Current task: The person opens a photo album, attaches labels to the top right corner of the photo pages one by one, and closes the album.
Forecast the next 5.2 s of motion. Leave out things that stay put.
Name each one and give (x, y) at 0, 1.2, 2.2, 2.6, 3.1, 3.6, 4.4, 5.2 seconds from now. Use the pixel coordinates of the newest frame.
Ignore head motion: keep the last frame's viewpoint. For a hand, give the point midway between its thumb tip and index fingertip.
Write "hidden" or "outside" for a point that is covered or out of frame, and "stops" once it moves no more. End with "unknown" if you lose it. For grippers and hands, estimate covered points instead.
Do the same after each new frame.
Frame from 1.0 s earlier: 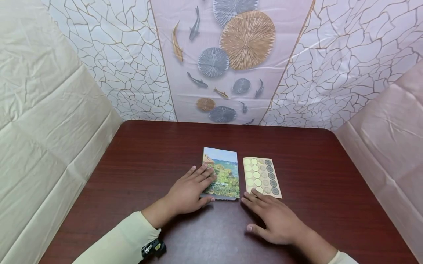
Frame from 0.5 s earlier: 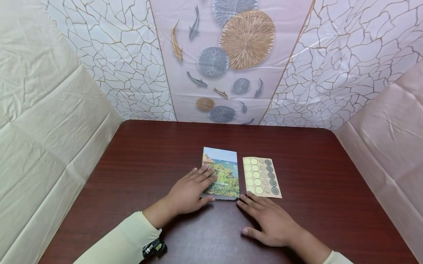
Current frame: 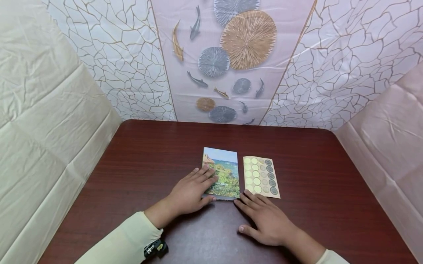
photo album with landscape cover: (221, 173) (220, 173) (217, 172) (214, 172) (210, 171) (201, 171) (194, 173) (193, 174)
left hand: (221, 186) (220, 184) (206, 178) (198, 175) (190, 172) (168, 169) (156, 178) (176, 173)

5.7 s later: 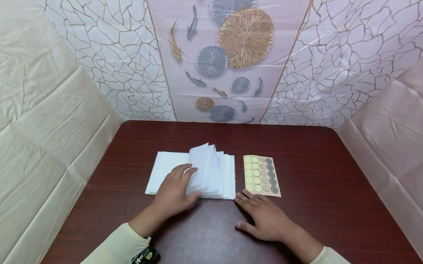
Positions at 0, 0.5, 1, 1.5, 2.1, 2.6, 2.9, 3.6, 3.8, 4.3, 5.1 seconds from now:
left hand: (203, 181) (201, 179) (193, 177) (185, 174) (168, 174) (161, 180) (161, 183) (199, 183) (210, 188) (211, 191) (207, 189)
right hand: (240, 208) (235, 205) (231, 207) stops

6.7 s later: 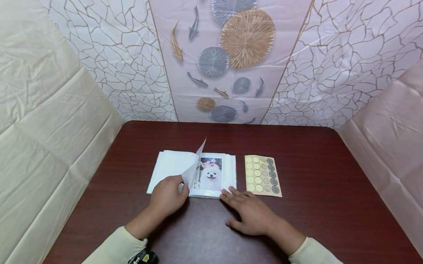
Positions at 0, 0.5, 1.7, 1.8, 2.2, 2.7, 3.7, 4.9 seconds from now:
left hand: (189, 187) (175, 181) (162, 184) (163, 184) (163, 184) (186, 180) (216, 185) (232, 189)
right hand: (227, 207) (227, 207) (227, 207) (227, 207) (227, 207) (227, 206) (253, 192) (271, 185)

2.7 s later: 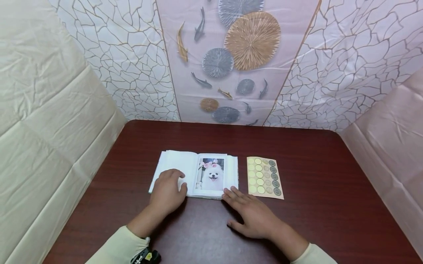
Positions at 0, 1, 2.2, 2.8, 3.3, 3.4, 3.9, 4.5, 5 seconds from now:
left hand: (188, 180) (218, 186) (234, 190) (246, 193) (248, 194) (249, 194) (252, 193) (252, 183) (256, 181)
right hand: (229, 207) (255, 193) (274, 187) (275, 186) stops

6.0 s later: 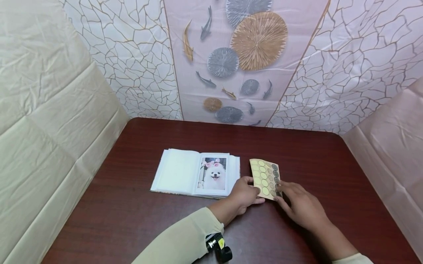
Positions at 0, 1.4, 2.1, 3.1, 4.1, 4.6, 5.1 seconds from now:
round sticker label: (278, 194) (278, 193) (276, 191) (277, 192) (274, 187) (260, 172) (250, 166)
left hand: (262, 184) (263, 186) (259, 187) (235, 188) (232, 196) unknown
right hand: (279, 192) (282, 192) (281, 192) (281, 194) (278, 189) (264, 173) (256, 167)

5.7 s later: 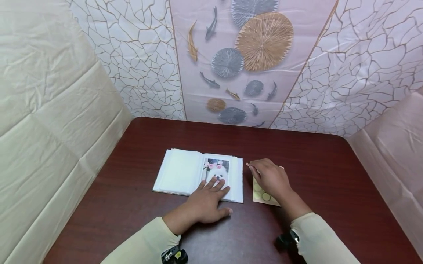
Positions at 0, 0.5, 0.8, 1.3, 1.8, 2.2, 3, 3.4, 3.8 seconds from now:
round sticker label: (248, 164) (244, 161) (241, 160) (238, 159) (235, 158) (233, 158) (231, 157) (229, 157) (227, 157)
right hand: (253, 165) (249, 162) (247, 161) (242, 159) (239, 159) (237, 159) (235, 157) stops

